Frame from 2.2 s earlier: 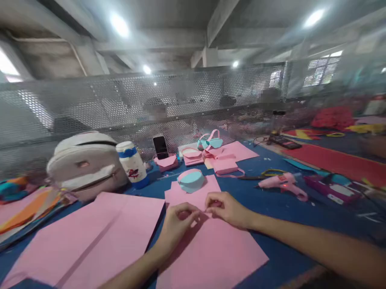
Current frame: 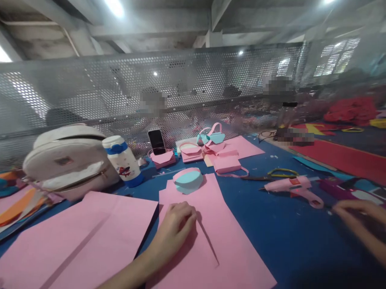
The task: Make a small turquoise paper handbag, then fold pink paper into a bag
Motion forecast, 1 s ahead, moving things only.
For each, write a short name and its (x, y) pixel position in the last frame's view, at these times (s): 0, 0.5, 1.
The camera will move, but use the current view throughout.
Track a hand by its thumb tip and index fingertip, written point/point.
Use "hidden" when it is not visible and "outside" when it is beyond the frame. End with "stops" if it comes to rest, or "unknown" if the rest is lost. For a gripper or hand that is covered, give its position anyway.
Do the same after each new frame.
pink hot glue gun: (294, 186) (286, 189) (233, 193)
left hand: (194, 213)/(194, 227) (197, 244)/(208, 243) (205, 260)/(218, 242)

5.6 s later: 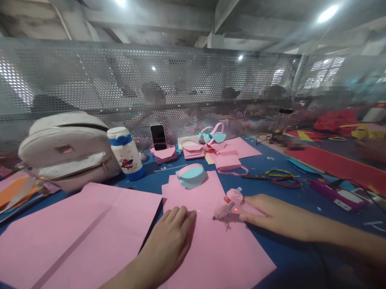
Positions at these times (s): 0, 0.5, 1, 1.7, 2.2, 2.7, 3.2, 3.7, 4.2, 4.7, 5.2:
pink hot glue gun: hidden (240, 209) (245, 213) (254, 219) (259, 219) (259, 211) (260, 204) (258, 197) (260, 193) (262, 194) (280, 179)
thin pink paper strip: (207, 215) (208, 217) (209, 218) (210, 220) (211, 220) (215, 219) (214, 216) (214, 209) stops
left hand: (189, 227)/(197, 221) (190, 227)/(196, 222) (190, 227)/(196, 223) (189, 228)/(197, 221) (188, 226)/(196, 222) (215, 242)/(223, 232) (212, 237)/(222, 228) (215, 219)/(221, 231) (200, 211)/(202, 206) (199, 212)/(199, 209) (194, 213)/(197, 209)

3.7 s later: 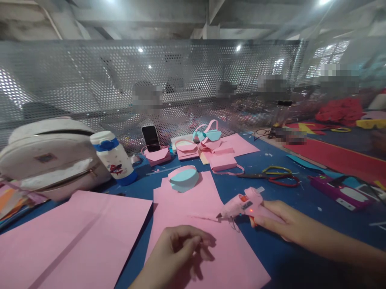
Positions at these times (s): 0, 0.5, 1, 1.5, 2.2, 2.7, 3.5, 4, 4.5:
pink hot glue gun: (247, 206) (248, 203) (252, 206) (274, 187) (291, 190) (287, 193) stops
left hand: (202, 230)/(211, 240) (190, 218)/(192, 213) (189, 219)/(188, 216) (184, 220)/(187, 216) (185, 220)/(186, 217) (183, 220)/(187, 220) stops
right hand: (251, 215)/(249, 214) (253, 211)/(252, 221) (253, 211)/(253, 221) (271, 193)/(279, 200) (290, 187)/(287, 196) unknown

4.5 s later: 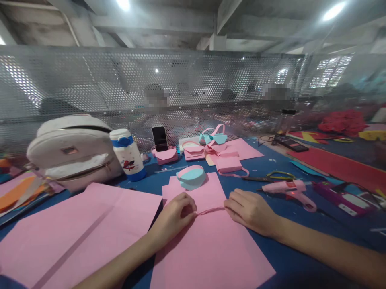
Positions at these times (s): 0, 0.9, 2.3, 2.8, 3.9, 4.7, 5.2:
thin pink paper strip: (211, 210) (211, 206) (210, 208) (218, 200) (209, 189) (200, 183) (199, 182)
left hand: (194, 212)/(196, 214) (189, 202)/(189, 204) (191, 214)/(194, 206) (186, 191)/(180, 185) (189, 168)/(190, 169) (179, 168)/(190, 175) (184, 174)/(189, 178)
right hand: (228, 202)/(229, 209) (228, 198)/(229, 206) (228, 202)/(229, 205) (231, 185)/(233, 188) (222, 174)/(220, 177) (210, 168)/(210, 170) (209, 169)/(209, 171)

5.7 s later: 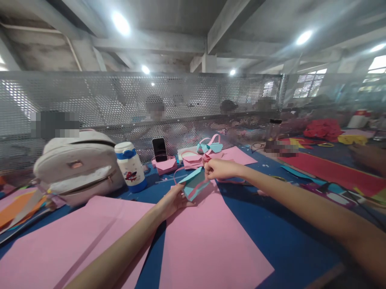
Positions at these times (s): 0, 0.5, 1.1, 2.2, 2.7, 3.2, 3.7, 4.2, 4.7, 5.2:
left hand: (188, 184)/(190, 184) (188, 184)/(190, 184) (186, 183)/(191, 183) (187, 182)/(194, 181) (197, 188)/(195, 186) (199, 188)/(197, 179) (199, 191)/(196, 187) (201, 191)/(198, 192) (201, 192)/(200, 187) (196, 193)/(196, 188)
right hand: (211, 178)/(208, 182) (212, 177)/(209, 181) (209, 177)/(208, 179) (202, 199)/(193, 191) (211, 186)/(206, 181) (200, 198)/(198, 201) (209, 185)/(212, 198) (211, 184)/(210, 197) (211, 181)/(213, 182) (213, 178)/(215, 191)

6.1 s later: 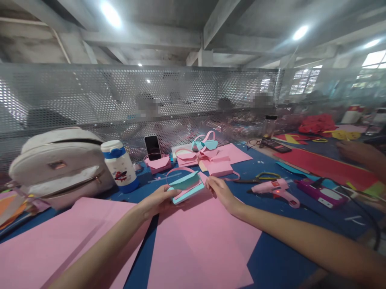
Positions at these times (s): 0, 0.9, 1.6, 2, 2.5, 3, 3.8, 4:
left hand: (185, 190)/(186, 192) (179, 194)/(176, 175) (180, 192)/(187, 191) (192, 204)/(189, 214) (205, 247)/(213, 238) (203, 251)/(212, 240) (200, 250)/(211, 241) (200, 250)/(211, 241)
right hand: (206, 176)/(210, 189) (206, 176)/(208, 187) (199, 188)/(201, 202) (201, 184)/(205, 194) (206, 194)/(205, 204) (203, 217)/(201, 216) (194, 213)/(195, 220) (195, 213)/(196, 220)

